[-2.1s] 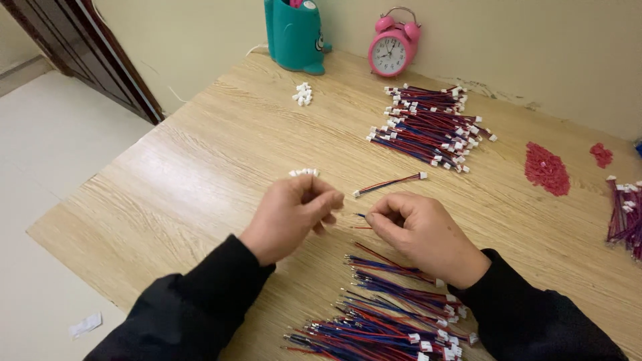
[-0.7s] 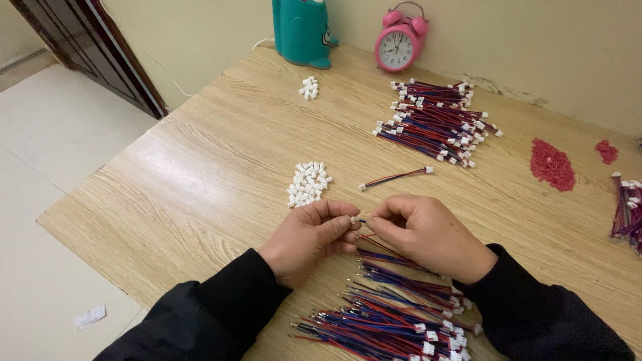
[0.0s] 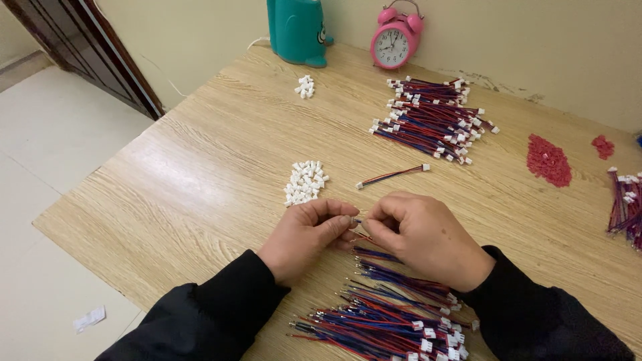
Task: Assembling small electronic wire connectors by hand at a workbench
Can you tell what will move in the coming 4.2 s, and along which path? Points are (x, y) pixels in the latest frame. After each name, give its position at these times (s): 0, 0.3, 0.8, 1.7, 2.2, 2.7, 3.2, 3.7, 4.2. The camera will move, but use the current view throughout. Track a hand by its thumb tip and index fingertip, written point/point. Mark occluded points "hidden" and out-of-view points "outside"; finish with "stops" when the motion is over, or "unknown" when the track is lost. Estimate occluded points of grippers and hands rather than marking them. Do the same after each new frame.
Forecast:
red and blue wire harness: (361, 223) (361, 223) (360, 219) (358, 212) (359, 211) (360, 210) (357, 214) (380, 178) (388, 177)
red and blue wire harness: (377, 244) (377, 244) (377, 244) (377, 244) (377, 244) (377, 244) (377, 244) (377, 244) (408, 256)
small white connector housing: (352, 221) (355, 221) (355, 216) (346, 212) (346, 212) (347, 212) (350, 214) (354, 199) (358, 183)
left hand: (348, 219)/(355, 212) (351, 221)/(356, 213) (350, 218)/(356, 212) (344, 212)/(350, 206) (344, 213)/(352, 208) (343, 212)/(350, 208) (347, 213)/(354, 208) (356, 193)/(358, 164) (371, 257)/(365, 248)
right hand: (366, 224)/(371, 229) (367, 221)/(370, 227) (367, 218)/(364, 224) (363, 218)/(365, 217) (366, 215)/(371, 217) (365, 215)/(371, 218) (359, 213)/(365, 220) (391, 202)/(387, 196) (425, 278)/(433, 262)

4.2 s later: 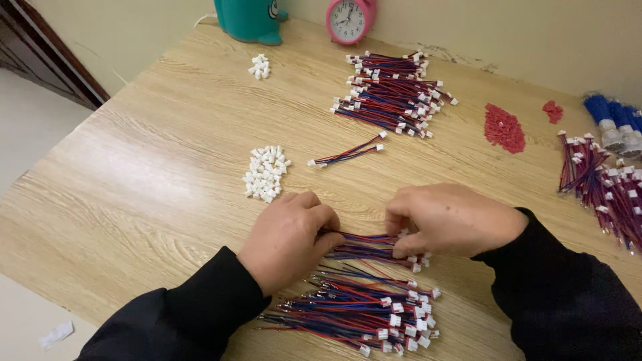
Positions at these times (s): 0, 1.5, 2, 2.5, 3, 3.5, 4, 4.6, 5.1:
red and blue wire harness: (367, 237) (351, 201) (352, 186) (325, 201) (326, 192) (319, 190) (321, 189) (324, 191) (320, 195)
left hand: (339, 239)/(333, 231) (347, 205)/(353, 204) (313, 202)/(316, 204) (316, 204)/(320, 205) (313, 197)/(313, 194) (308, 193)/(310, 192) (261, 159)/(264, 154) (290, 166)/(287, 164) (303, 191)/(306, 189)
right hand: (393, 255)/(400, 238) (355, 202)/(355, 206) (389, 177)/(390, 186) (330, 200)/(325, 194) (337, 190)/(339, 199) (326, 191)/(318, 186) (331, 191)/(328, 192) (334, 192)/(329, 194) (331, 196)/(329, 199)

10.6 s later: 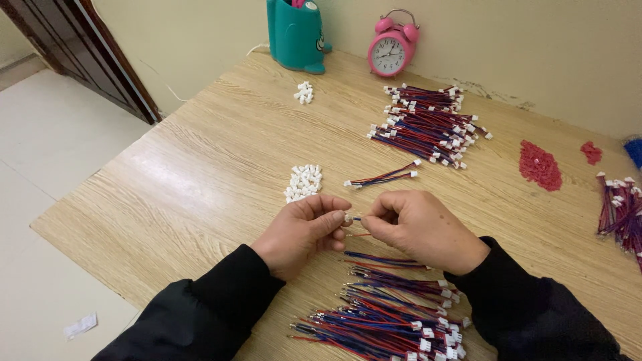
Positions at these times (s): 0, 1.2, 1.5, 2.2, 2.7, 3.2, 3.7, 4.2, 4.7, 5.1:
red and blue wire harness: (359, 219) (357, 222) (360, 213) (348, 209) (345, 205) (349, 208) (349, 209) (349, 211) (350, 216) (377, 202)
small white connector housing: (347, 218) (350, 219) (347, 213) (344, 209) (340, 206) (342, 208) (342, 209) (343, 211) (347, 215) (364, 203)
left hand: (343, 214)/(349, 209) (345, 215)/(349, 206) (341, 210)/(349, 215) (338, 206)/(345, 213) (336, 202)/(337, 199) (337, 207)/(338, 196) (336, 208)/(339, 197) (337, 210)/(342, 198) (341, 212)/(341, 199) (360, 230)/(357, 206)
right hand: (366, 223)/(369, 227) (363, 219)/(362, 223) (359, 218)/(349, 213) (355, 219)/(358, 218) (349, 218)/(356, 220) (359, 210)/(367, 214) (361, 211)/(364, 215) (361, 213)/(364, 214) (353, 215)/(362, 218) (371, 201)/(374, 199)

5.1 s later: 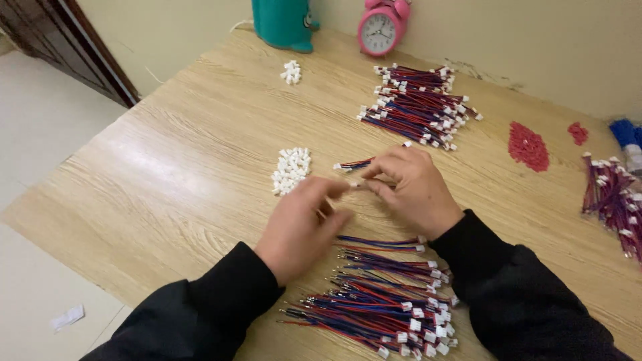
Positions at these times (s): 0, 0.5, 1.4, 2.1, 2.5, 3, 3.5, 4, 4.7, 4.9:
red and blue wire harness: (379, 243) (382, 248) (381, 219) (385, 217) (376, 206) (352, 205) (350, 204) (346, 207) stops
left hand: (350, 213)/(347, 189) (358, 236)/(346, 238) (378, 232)/(368, 188) (372, 219)/(373, 231) (339, 209)/(337, 221) (343, 208)/(344, 204) (341, 205)/(340, 206) (338, 206)/(341, 210) (302, 203)/(304, 184) (311, 201)/(309, 186)
right hand: (362, 184)/(365, 181) (410, 243)/(410, 235) (413, 225)/(412, 224) (398, 216)/(399, 214) (408, 201)/(406, 190) (361, 205)/(358, 211) (362, 202)/(356, 206) (356, 209)/(351, 209) stops

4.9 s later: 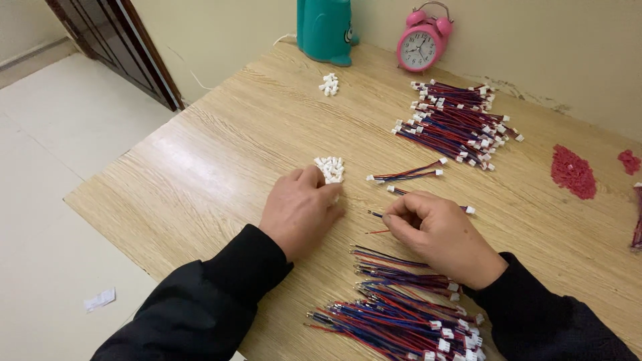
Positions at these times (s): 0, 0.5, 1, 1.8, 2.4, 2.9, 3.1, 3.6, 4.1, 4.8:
small white connector housing: hidden hidden (362, 202) (370, 214) (371, 214) (371, 213) (371, 213) (369, 215) stops
left hand: (342, 208)/(340, 194) (353, 205)/(349, 194) (362, 209)/(360, 200) (364, 214)/(370, 207) stops
right hand: (389, 221)/(387, 222) (390, 223)/(387, 224) (392, 221)/(389, 223) (394, 223)/(394, 222) (395, 222)/(395, 221) (393, 219)/(398, 224) (391, 221)/(400, 225) (393, 221)/(402, 227) (394, 219)/(402, 226) (392, 220)/(389, 221)

